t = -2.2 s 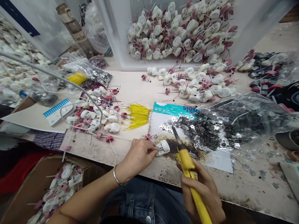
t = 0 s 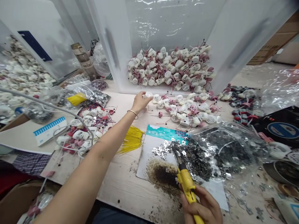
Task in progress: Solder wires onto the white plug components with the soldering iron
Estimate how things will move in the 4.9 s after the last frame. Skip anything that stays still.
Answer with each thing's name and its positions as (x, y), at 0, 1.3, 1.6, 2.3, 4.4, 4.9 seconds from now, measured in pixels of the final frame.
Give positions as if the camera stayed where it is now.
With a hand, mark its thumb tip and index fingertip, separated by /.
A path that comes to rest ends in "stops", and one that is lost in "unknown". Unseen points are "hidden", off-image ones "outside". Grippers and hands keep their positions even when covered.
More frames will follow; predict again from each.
yellow soldering iron: (188, 185) (209, 190) (225, 216) (171, 201) hidden hidden
white plug with pink cap: (149, 95) hidden outside (151, 192) (160, 182) (160, 182)
right hand: (182, 194)/(186, 208) (196, 182)/(199, 195) (205, 199)/(213, 219) (159, 200)/(166, 211) unknown

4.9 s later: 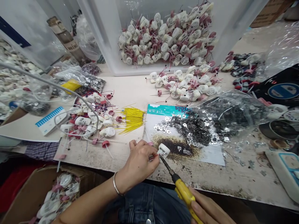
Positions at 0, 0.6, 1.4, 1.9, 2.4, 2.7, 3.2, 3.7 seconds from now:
yellow soldering iron: hidden (197, 174) (174, 162) (179, 167) (183, 172) (189, 165) (174, 135) (180, 151)
white plug with pink cap: (164, 151) (162, 153) (160, 156) (159, 156) (160, 156) stops
left hand: (157, 156)/(158, 161) (157, 151)/(156, 150) (155, 145)/(155, 148) (155, 140)/(154, 142) (155, 140)/(154, 143) (156, 140)/(155, 143) (156, 147)/(155, 150) (137, 125)/(137, 127)

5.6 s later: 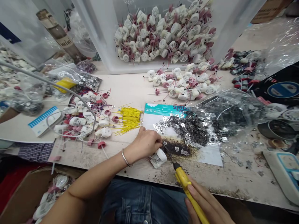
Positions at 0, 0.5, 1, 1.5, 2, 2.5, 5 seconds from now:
yellow soldering iron: hidden (186, 183) (177, 174) (170, 165) (184, 161) (172, 157) (184, 180)
white plug with pink cap: (159, 158) (159, 158) (159, 158) (157, 160) (163, 163) (160, 154) (157, 156)
short yellow wire: hidden hidden (160, 143) (147, 137) (147, 168) hidden hidden
left hand: (160, 143)/(159, 147) (160, 143)/(160, 147) (156, 143)/(158, 145) (154, 138)/(158, 136) (157, 158)/(154, 162) (157, 160)/(158, 160) (149, 158)/(151, 163)

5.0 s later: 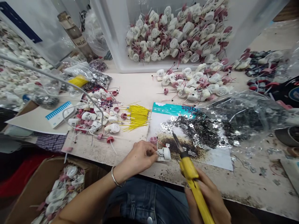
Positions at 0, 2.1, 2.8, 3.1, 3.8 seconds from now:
yellow soldering iron: (192, 179) (194, 159) (190, 167) (195, 170) (203, 168)
white plug with pink cap: (182, 93) (167, 91) (178, 94) (173, 90) (161, 81)
left hand: (155, 156)/(158, 160) (162, 97)/(160, 92) (175, 93)/(171, 92) unknown
right hand: (188, 192)/(192, 186) (186, 167)/(192, 176) (184, 173)/(187, 184) (188, 177)/(192, 188) (193, 173)/(199, 184)

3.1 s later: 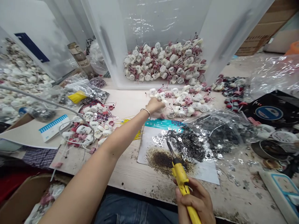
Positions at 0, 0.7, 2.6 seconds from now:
yellow soldering iron: (183, 185) (188, 182) (196, 189)
white plug with pink cap: (163, 107) (152, 99) (153, 110)
right hand: (177, 192)/(180, 204) (180, 187)/(185, 199) (184, 190)/(193, 202)

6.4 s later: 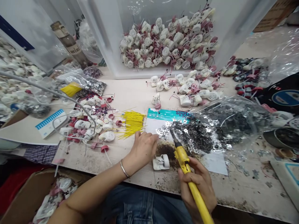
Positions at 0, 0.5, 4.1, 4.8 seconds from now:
yellow soldering iron: (187, 169) hidden hidden (172, 170)
white plug with pink cap: (161, 162) (160, 165) (159, 171) (159, 168)
short yellow wire: hidden hidden (166, 150) (155, 154)
left hand: (156, 142)/(159, 143) (157, 144)/(157, 147) (163, 152)/(163, 153) (153, 158)/(160, 154)

